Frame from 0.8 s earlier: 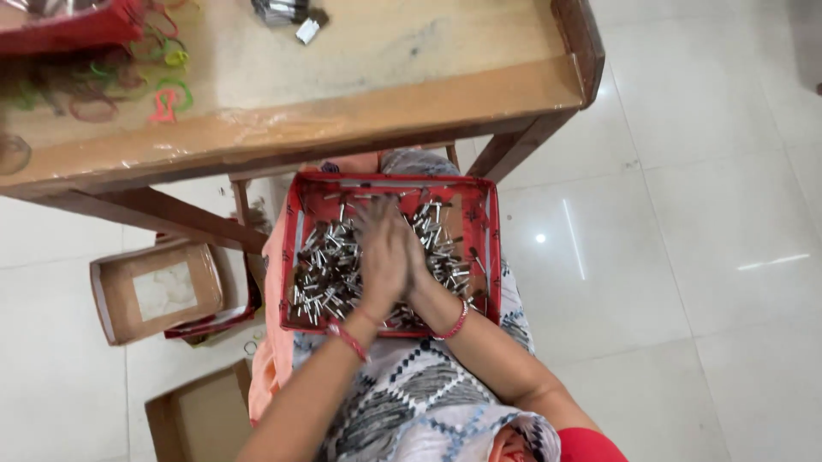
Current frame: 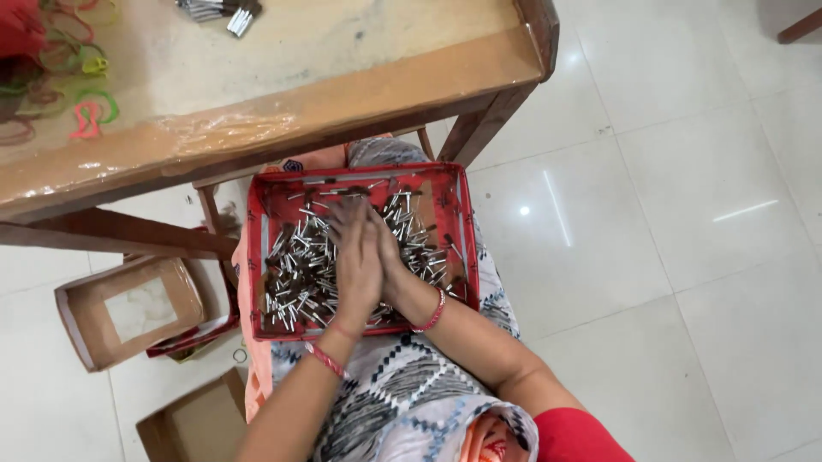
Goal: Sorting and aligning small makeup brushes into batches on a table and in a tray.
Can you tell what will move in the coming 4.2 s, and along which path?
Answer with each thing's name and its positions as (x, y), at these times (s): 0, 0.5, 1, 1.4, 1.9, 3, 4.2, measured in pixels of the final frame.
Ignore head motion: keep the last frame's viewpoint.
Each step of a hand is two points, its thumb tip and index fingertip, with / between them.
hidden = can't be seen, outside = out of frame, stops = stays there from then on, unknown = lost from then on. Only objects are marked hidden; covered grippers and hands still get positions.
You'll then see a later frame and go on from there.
bunch of small silver makeup brushes: (365, 254) (358, 245) (359, 236) (384, 237) (399, 237) (393, 234) (428, 245)
left hand: (349, 198)/(343, 175) (354, 204)/(346, 180) (359, 201)/(355, 174) (390, 201)/(382, 175) (404, 206)/(396, 178) (409, 208)/(403, 183) (432, 212)/(431, 187)
right hand: (366, 211)/(341, 204) (361, 208)/(340, 196) (374, 208)/(351, 202) (398, 206)/(370, 198) (407, 207)/(383, 198) (419, 211)/(390, 196) (450, 200)/(416, 182)

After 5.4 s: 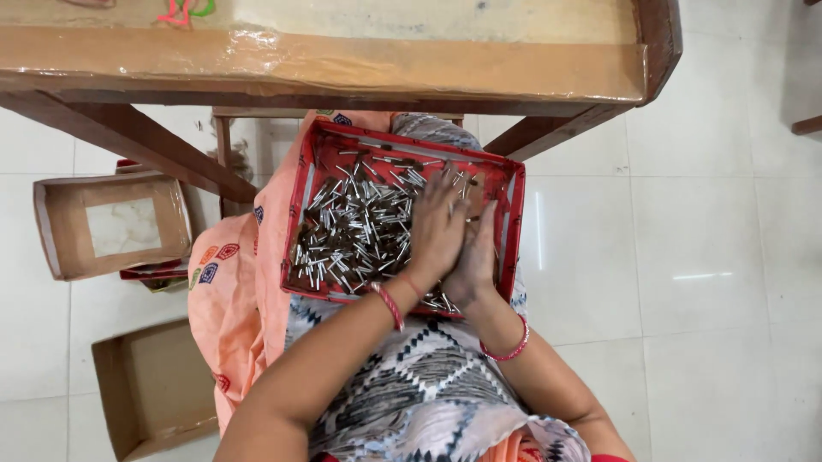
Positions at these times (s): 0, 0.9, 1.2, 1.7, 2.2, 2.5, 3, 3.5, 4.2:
bunch of small silver makeup brushes: (455, 234) (478, 245) (467, 240) (449, 231) (438, 230) (414, 211) (410, 218) (404, 228) (400, 243)
left hand: (473, 210)/(476, 185) (486, 217)/(486, 189) (476, 211)/(478, 185) (455, 199)/(455, 170) (441, 197)/(439, 164) (407, 180)/(399, 157) (414, 224)/(405, 218) (379, 224)/(374, 218) (382, 255)/(379, 246)
right hand: (498, 208)/(458, 191) (500, 204)/(457, 193) (499, 202)/(459, 182) (476, 190)/(433, 177) (463, 185)/(411, 178) (433, 201)/(420, 171) (419, 212)/(421, 209) (436, 221)/(433, 217) (417, 272)/(429, 254)

